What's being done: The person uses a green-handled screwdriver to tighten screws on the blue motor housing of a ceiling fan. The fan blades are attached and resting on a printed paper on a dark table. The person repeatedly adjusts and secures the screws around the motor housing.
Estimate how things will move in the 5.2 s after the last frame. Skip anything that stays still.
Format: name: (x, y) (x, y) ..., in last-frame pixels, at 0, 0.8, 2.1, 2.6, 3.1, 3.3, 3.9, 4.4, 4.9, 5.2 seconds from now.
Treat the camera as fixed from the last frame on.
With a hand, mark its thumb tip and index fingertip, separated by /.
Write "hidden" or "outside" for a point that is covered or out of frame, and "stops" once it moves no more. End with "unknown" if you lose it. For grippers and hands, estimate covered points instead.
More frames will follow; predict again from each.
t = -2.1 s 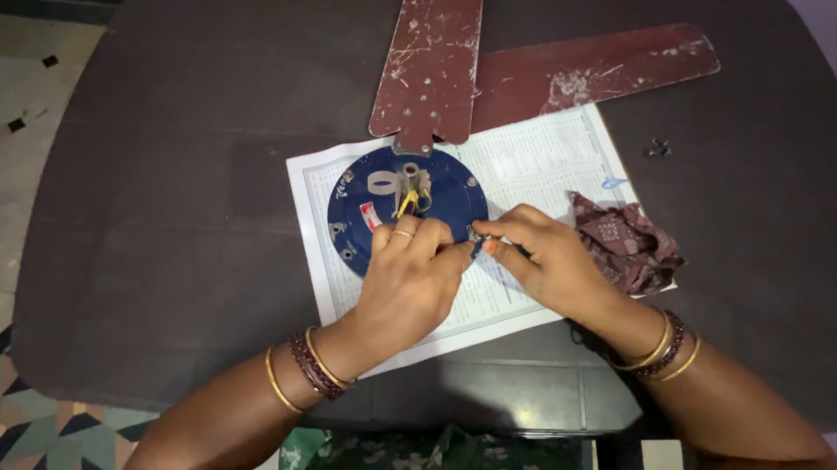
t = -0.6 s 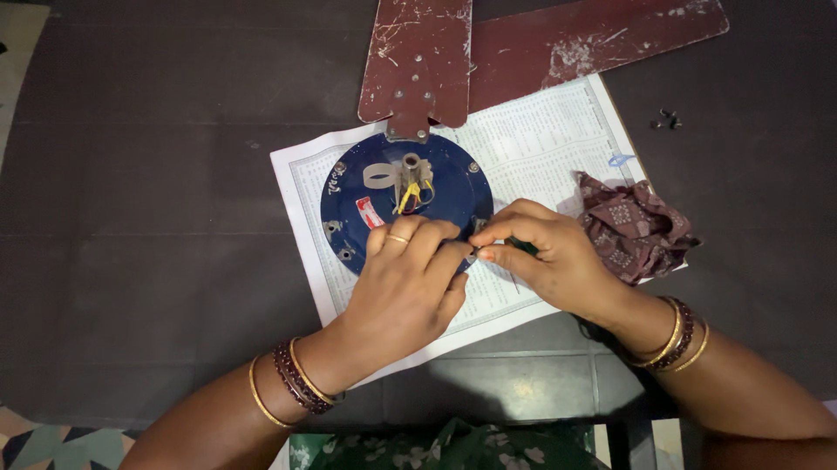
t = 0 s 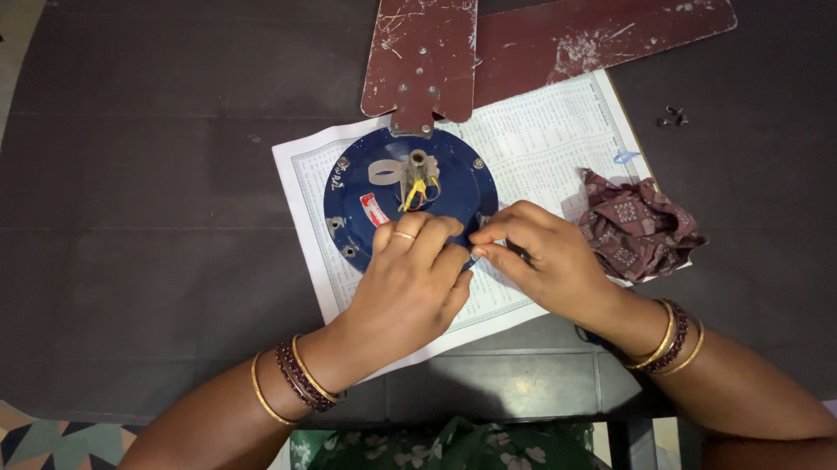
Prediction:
green-handled screwdriver: (522, 252) (531, 242) (532, 248) hidden hidden hidden hidden (522, 264) (621, 259) (607, 264)
left hand: (465, 280)/(463, 255) (465, 281)/(477, 248) (466, 283)/(475, 254) (469, 281)/(467, 256) (468, 281)/(464, 256) (468, 281)/(464, 256) (469, 279)/(465, 256) (472, 278)/(467, 260) (486, 274)/(488, 242) (521, 309)/(519, 294)
right hand: (480, 254)/(479, 239) (491, 246)/(484, 230) (491, 242)/(480, 227) (488, 256)/(479, 243) (493, 257)/(477, 245) (493, 260)/(477, 248) (485, 260)/(475, 247) (481, 269)/(476, 249) (622, 172)/(600, 170) (678, 252)/(639, 196)

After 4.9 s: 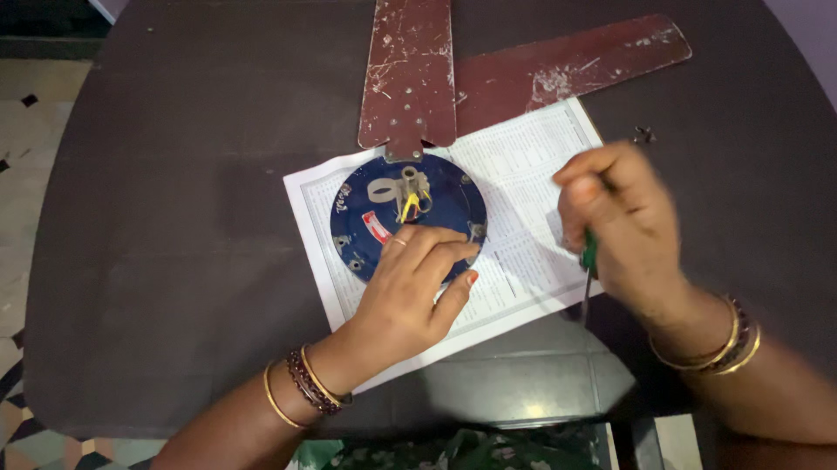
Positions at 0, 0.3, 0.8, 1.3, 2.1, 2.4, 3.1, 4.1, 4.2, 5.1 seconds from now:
green-handled screwdriver: (588, 258) (552, 250) (538, 210) (561, 218) (535, 222) (498, 218) (509, 205) (570, 185) (558, 165) (520, 235)
small metal screw: (467, 260) (471, 253) (471, 253) (467, 254) (463, 256) (460, 256) (463, 256) (458, 261) (460, 261) (478, 237)
left hand: (473, 280)/(473, 250) (504, 309)/(503, 297) (461, 273)/(451, 233) (462, 266)/(458, 251) (461, 265)/(457, 252) (462, 269)/(455, 257) (463, 265)/(455, 243) (455, 262)/(447, 268) (450, 267)/(444, 270) (445, 272)/(440, 270)
right hand: (581, 182)/(565, 181) (599, 233)/(576, 194) (514, 240)/(502, 196) (557, 231)/(574, 180) (533, 238)/(565, 157) (490, 246)/(478, 179) (490, 235)/(486, 162) (573, 180)/(561, 123) (538, 186)/(513, 150) (488, 246)/(487, 233)

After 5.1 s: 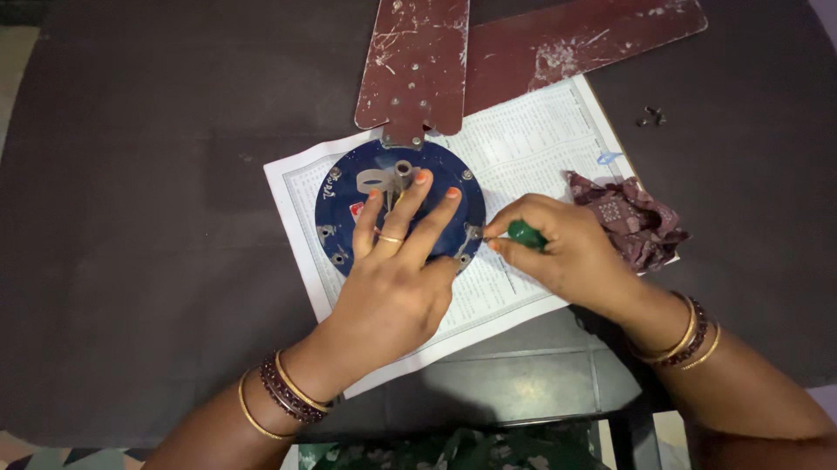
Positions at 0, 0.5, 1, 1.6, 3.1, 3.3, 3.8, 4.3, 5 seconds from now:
green-handled screwdriver: (530, 236) (513, 265) (503, 275) (503, 276) (585, 253) (588, 252) (497, 265) (542, 231) (529, 240)
small metal screw: (484, 238) (468, 255) (466, 258) (467, 257) hidden hidden (460, 267) (489, 231) (484, 247)
left hand: (451, 280)/(445, 277) (455, 287)/(441, 271) (457, 282)/(439, 272) (457, 280)/(443, 269) (459, 288)/(445, 269) (461, 289)/(446, 268) (463, 285)/(449, 259) (463, 287)/(468, 248) (462, 289)/(459, 255)
right hand: (495, 247)/(493, 233) (485, 266)/(473, 245) (500, 270)/(471, 251) (505, 268)/(473, 252) (494, 284)/(467, 267) (498, 284)/(466, 260) (468, 272)/(469, 251) (500, 238)/(495, 227) (494, 254)/(495, 243)

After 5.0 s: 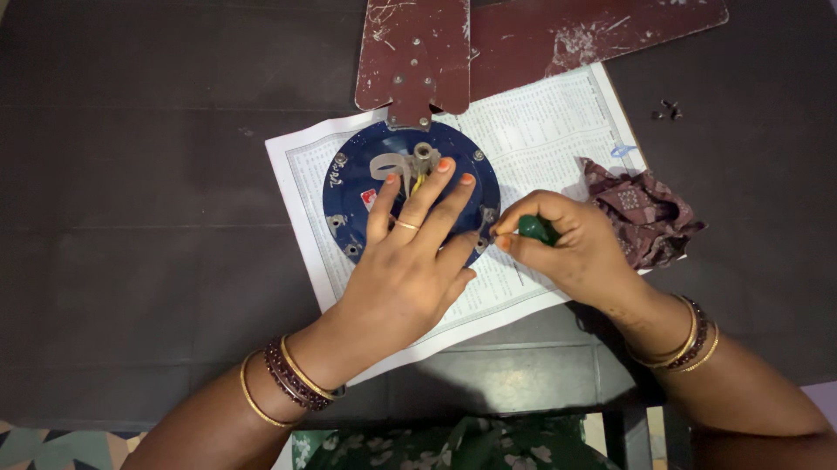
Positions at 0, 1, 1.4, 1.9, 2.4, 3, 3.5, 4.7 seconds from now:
green-handled screwdriver: (539, 231) (530, 234) (528, 243) (519, 244) (608, 201) (616, 209) (603, 213) (563, 182)
small metal screw: (493, 238) (487, 238) (485, 245) (480, 245) (485, 237) (485, 235) (481, 235) (474, 239)
left hand: (472, 281)/(470, 245) (475, 268)/(465, 258) (472, 271)/(464, 261) (473, 267)/(463, 260) (482, 275)/(469, 247) (478, 258)/(480, 228) (475, 245)/(478, 232) (477, 250)/(466, 239)
right hand: (503, 244)/(504, 233) (499, 246)/(500, 233) (498, 254)/(497, 237) (487, 254)/(484, 235) (590, 186)/(574, 169) (622, 206)/(609, 172) (606, 218)/(596, 181) (534, 214)/(543, 140)

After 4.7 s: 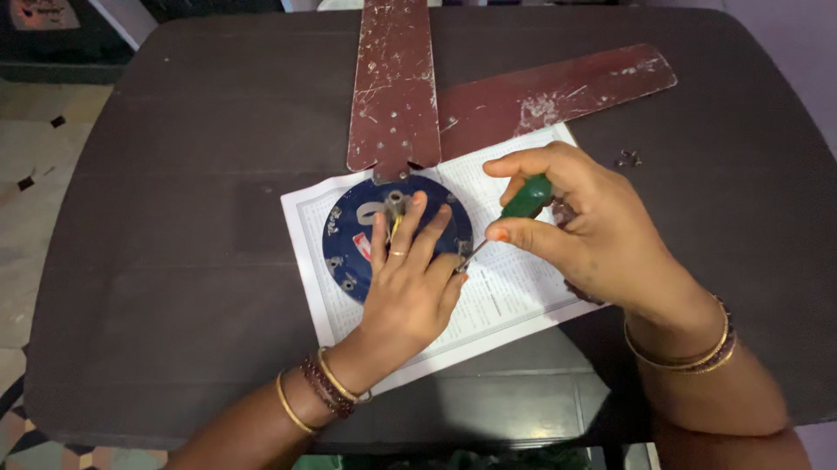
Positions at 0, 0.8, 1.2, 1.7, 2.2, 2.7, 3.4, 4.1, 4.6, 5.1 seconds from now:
green-handled screwdriver: (515, 211) (483, 225) (515, 201) (493, 212) (514, 266) (507, 273) (530, 272) (529, 289) (534, 325) (538, 298)
small metal screw: (462, 268) (468, 275) (469, 273) (485, 269) (492, 260) (494, 280) (499, 318) (505, 293) (495, 290) (482, 287)
left hand: (465, 278)/(455, 268) (462, 281)/(461, 277) (461, 279)/(454, 276) (449, 281)/(458, 273) (451, 302)/(458, 277) (444, 303)/(462, 271) (450, 302)/(467, 269) (454, 304)/(463, 280) (476, 310)/(477, 309) (471, 293)/(476, 290)
right hand: (494, 237)/(497, 179) (492, 240)/(471, 184) (527, 204)/(522, 148) (468, 225)/(461, 214) (500, 269)/(501, 259) (491, 273)/(490, 264) (509, 280)/(505, 271) (512, 301)/(509, 284) (491, 324)/(492, 303) (493, 302)/(485, 279)

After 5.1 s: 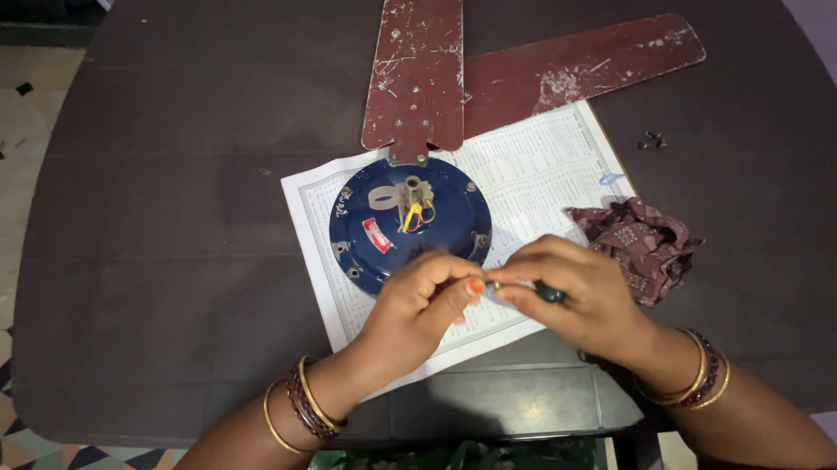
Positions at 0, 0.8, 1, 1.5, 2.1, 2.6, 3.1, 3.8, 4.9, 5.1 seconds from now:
green-handled screwdriver: (551, 294) (517, 271) (515, 274) (504, 283) (501, 281) (502, 279) (505, 282) (508, 278) stops
small metal screw: (493, 285) (469, 258) (468, 261) (465, 264) (466, 269) (468, 268) (468, 269) (468, 267) (471, 260) (472, 259)
left hand: (478, 288)/(483, 284) (459, 287)/(462, 257) (461, 284)/(462, 258) (458, 285)/(459, 261) (459, 287)/(460, 266) (459, 287)/(459, 268) (461, 288)/(461, 269) (463, 287)/(461, 257) (461, 297)/(464, 249) (462, 295)/(463, 247)
right hand: (502, 297)/(493, 273) (481, 267)/(473, 249) (480, 269)/(472, 250) (479, 277)/(472, 256) (476, 276)/(474, 257) (475, 279)/(477, 261) (479, 277)/(471, 260) (472, 277)/(475, 260) (480, 270)/(473, 254) (481, 269)/(471, 252)

